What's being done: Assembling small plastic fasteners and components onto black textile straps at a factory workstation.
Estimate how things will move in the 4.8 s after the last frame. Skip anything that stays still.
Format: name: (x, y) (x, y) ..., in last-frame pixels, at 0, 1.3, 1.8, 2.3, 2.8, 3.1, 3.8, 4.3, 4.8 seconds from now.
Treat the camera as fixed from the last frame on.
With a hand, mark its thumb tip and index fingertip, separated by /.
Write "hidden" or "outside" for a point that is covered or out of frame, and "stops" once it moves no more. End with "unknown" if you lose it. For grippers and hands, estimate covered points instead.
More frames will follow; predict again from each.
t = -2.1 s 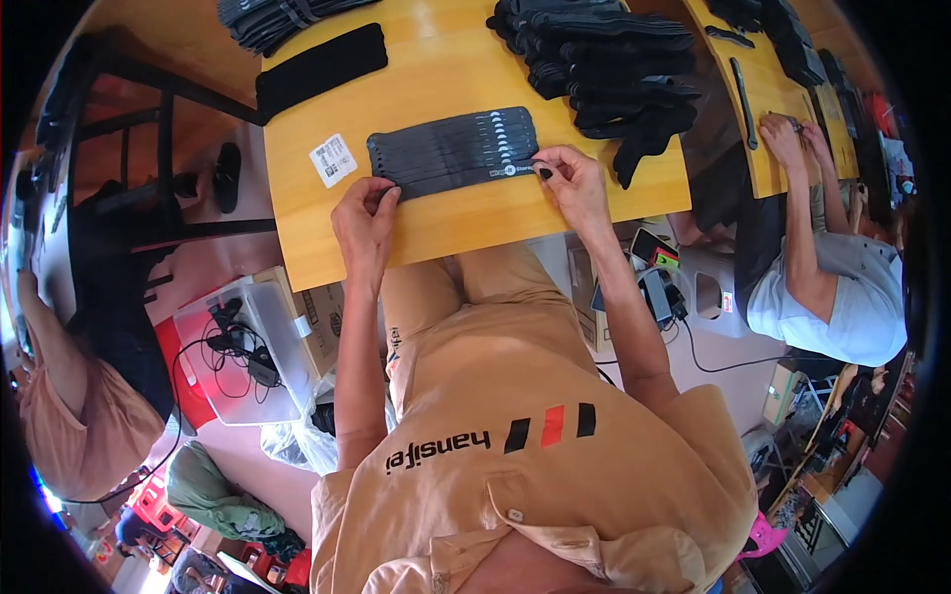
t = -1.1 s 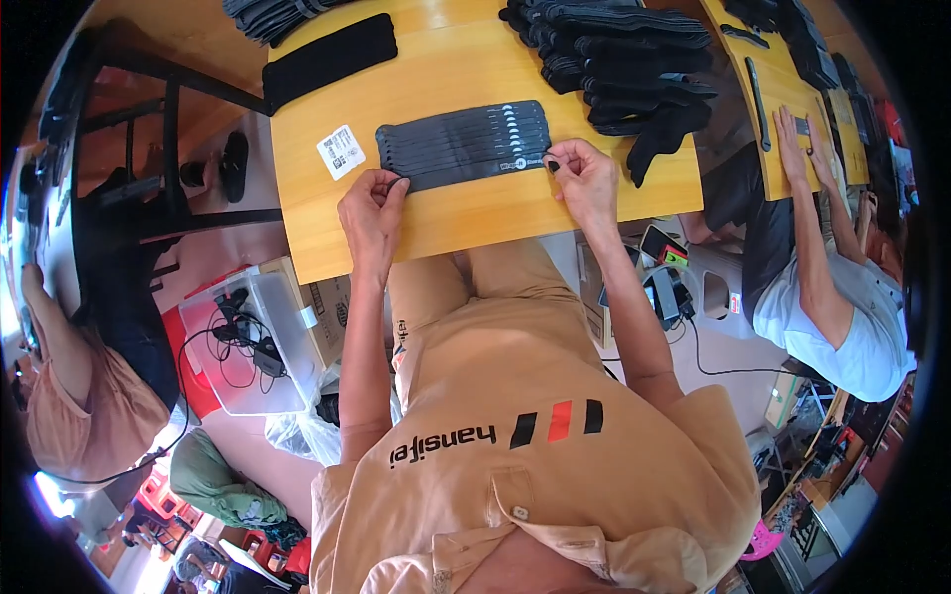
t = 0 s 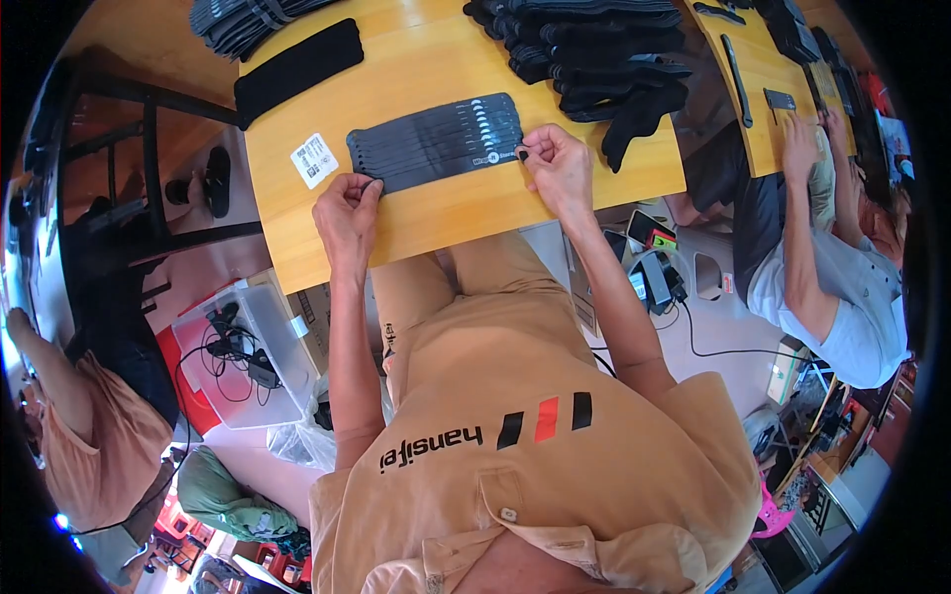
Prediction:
flat set of gray straps with white logos: (435, 143) (431, 141) (431, 141) (438, 142) (443, 137) (445, 141) (215, 163) (313, 204) (375, 221)
left hand: (376, 182)/(369, 184) (454, 164)/(409, 112) (441, 153)/(385, 111) (351, 136)/(337, 149) (367, 123)/(355, 146) (369, 124)/(360, 142) (116, 261)/(141, 271) (217, 256)/(235, 274) (274, 243)/(299, 222)
right hand: (521, 150)/(526, 145) (433, 144)/(434, 98) (467, 139)/(478, 88) (544, 108)/(532, 93) (550, 108)/(535, 104) (547, 107)/(532, 106) (553, 112)/(537, 107) (455, 116)/(431, 115) (464, 122)/(443, 142)

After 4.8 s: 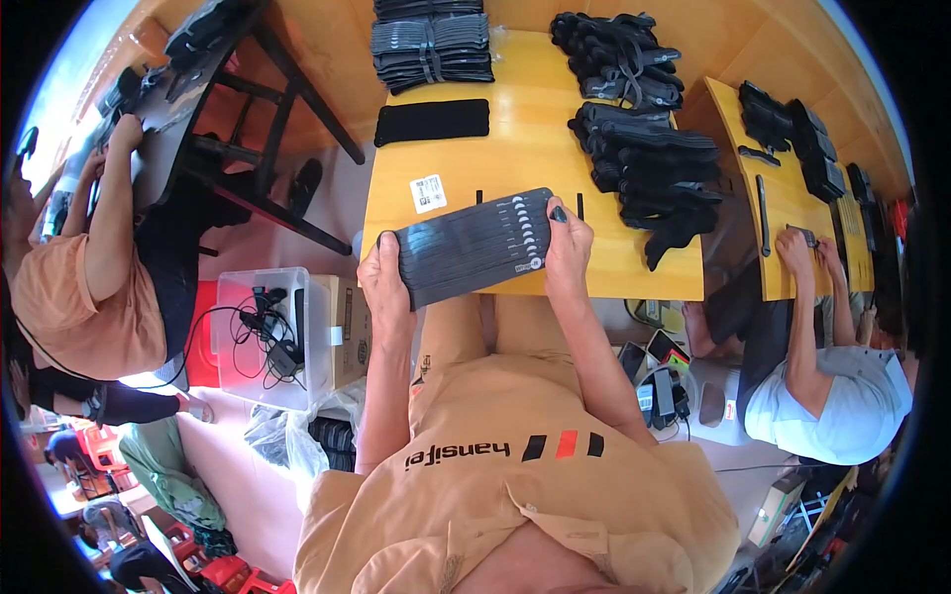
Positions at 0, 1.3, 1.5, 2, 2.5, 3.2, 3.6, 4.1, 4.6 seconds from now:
flat set of gray straps with white logos: (473, 247) (454, 189) (439, 142) (437, 119) stops
left hand: (385, 233)/(407, 229) (377, 170)/(396, 180) (375, 129)/(376, 151) (388, 99)/(376, 107) (381, 104)/(367, 110) (426, 125)/(416, 98) (416, 119)/(403, 89) (461, 168)/(463, 151) (649, 248)/(640, 226)
right hand: (553, 200)/(534, 211) (522, 167)/(518, 189) (498, 124)/(503, 144) (484, 105)/(499, 117) (486, 106)/(503, 107) (449, 130)/(456, 101) (445, 129)/(453, 97) (699, 244)/(700, 231) (659, 264)/(661, 256)

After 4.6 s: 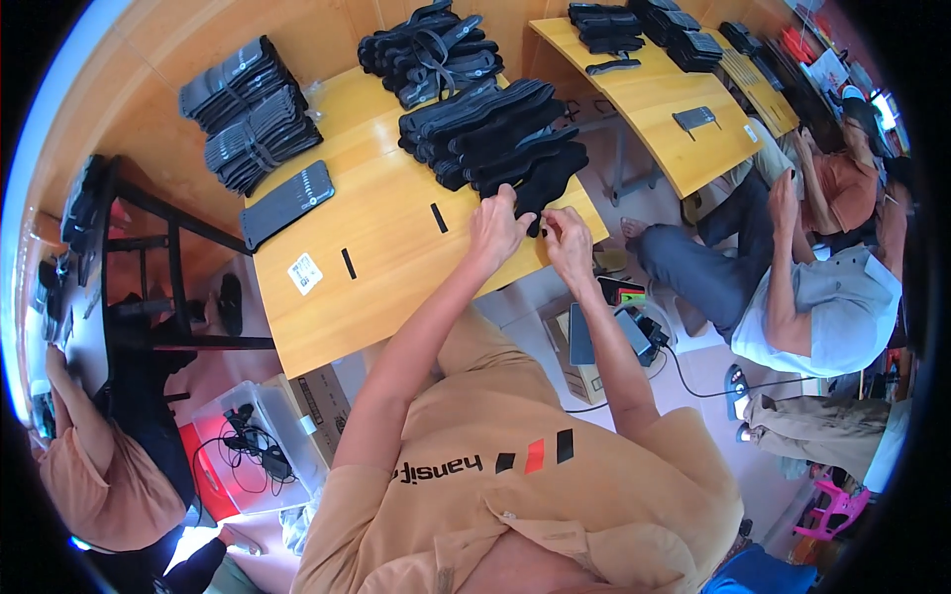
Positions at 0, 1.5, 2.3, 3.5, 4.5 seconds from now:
wavy bundle of black straps: (544, 183) (573, 179) (582, 200) (476, 298) (403, 343)
left hand: (527, 215)/(509, 200) (519, 187)/(515, 186) (540, 195)/(547, 125) (461, 308)/(469, 278) (409, 358)/(407, 340)
right hand: (548, 224)/(546, 215) (558, 203)/(553, 195) (580, 215)/(577, 223) (497, 321)/(487, 329) (418, 332)/(411, 322)

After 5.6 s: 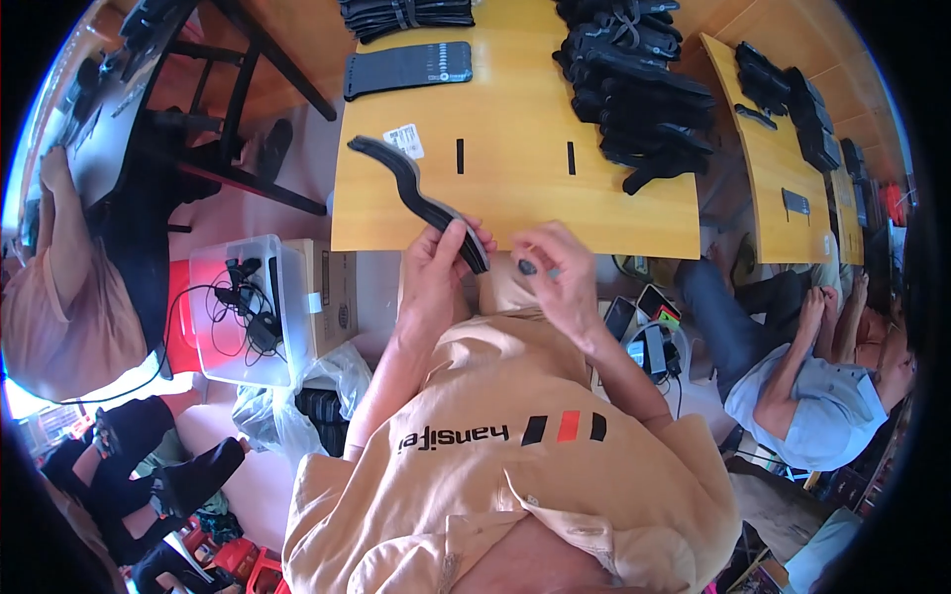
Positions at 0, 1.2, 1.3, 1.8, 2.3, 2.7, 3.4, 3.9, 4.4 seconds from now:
wavy bundle of black straps: (421, 203) (442, 204) (444, 205) (456, 205) (474, 205) (511, 220) (500, 200) stops
left hand: (454, 221)/(473, 220) (494, 240)/(492, 226) (498, 240)/(496, 228) (499, 241)/(503, 230) (507, 241)/(515, 233) (535, 269)/(542, 256) (538, 255)/(534, 227) stops
right hand: (521, 257)/(513, 238) (524, 261)/(520, 250) (523, 261)/(520, 251) (524, 264)/(525, 259) (536, 273)/(543, 269) (551, 273)/(554, 270) (561, 268)/(556, 258) stops

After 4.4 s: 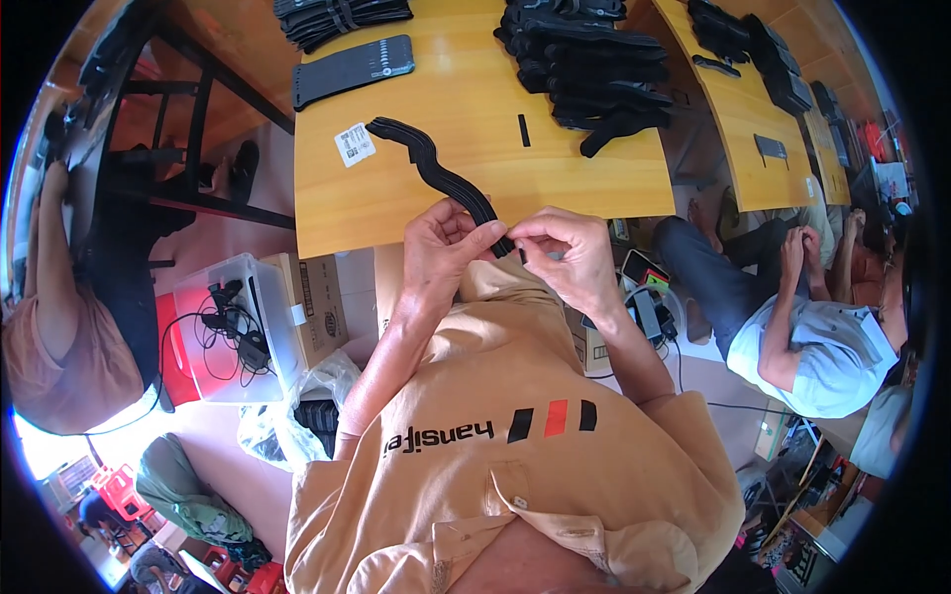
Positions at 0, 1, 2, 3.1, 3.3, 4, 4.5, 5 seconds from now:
wavy bundle of black straps: (444, 181) (478, 196) (478, 193) (470, 184) (454, 199) (454, 187) (462, 188) (479, 187)
left hand: (498, 223)/(487, 199) (492, 212)/(509, 209) (490, 209)/(510, 208) (498, 203)/(506, 224) (495, 222)/(471, 246) (484, 237)/(476, 249) (483, 232)/(478, 250) (488, 235)/(490, 250)
right hand: (521, 242)/(511, 233) (529, 238)/(522, 226) (525, 242)/(522, 228) (521, 229)/(525, 219) (514, 229)/(516, 220) (501, 234)/(502, 227) (511, 232)/(508, 222) (511, 235)/(515, 227)

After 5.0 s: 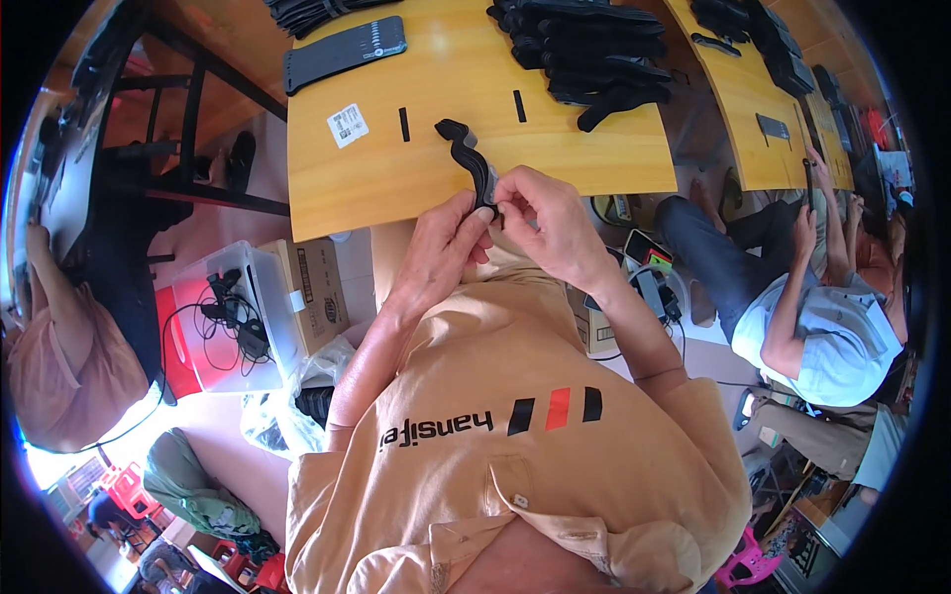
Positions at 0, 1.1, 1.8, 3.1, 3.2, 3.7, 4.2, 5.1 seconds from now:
wavy bundle of black straps: (473, 160) (479, 160) (481, 153) (480, 147) (479, 146) (466, 142) (461, 144) (451, 194)
left hand: (484, 209)/(486, 226) (479, 215)/(486, 224) (473, 204)/(483, 220) (489, 196)/(497, 216) (486, 192)/(494, 212) (475, 182)/(486, 201) (484, 166)/(487, 192) (493, 223)/(465, 246)
right hand: (507, 209)/(510, 200) (497, 218)/(500, 207) (492, 212)/(498, 200) (514, 206)/(508, 182) (514, 203)/(505, 179) (496, 185)/(497, 174) (501, 169)/(502, 162) (516, 240)/(518, 232)

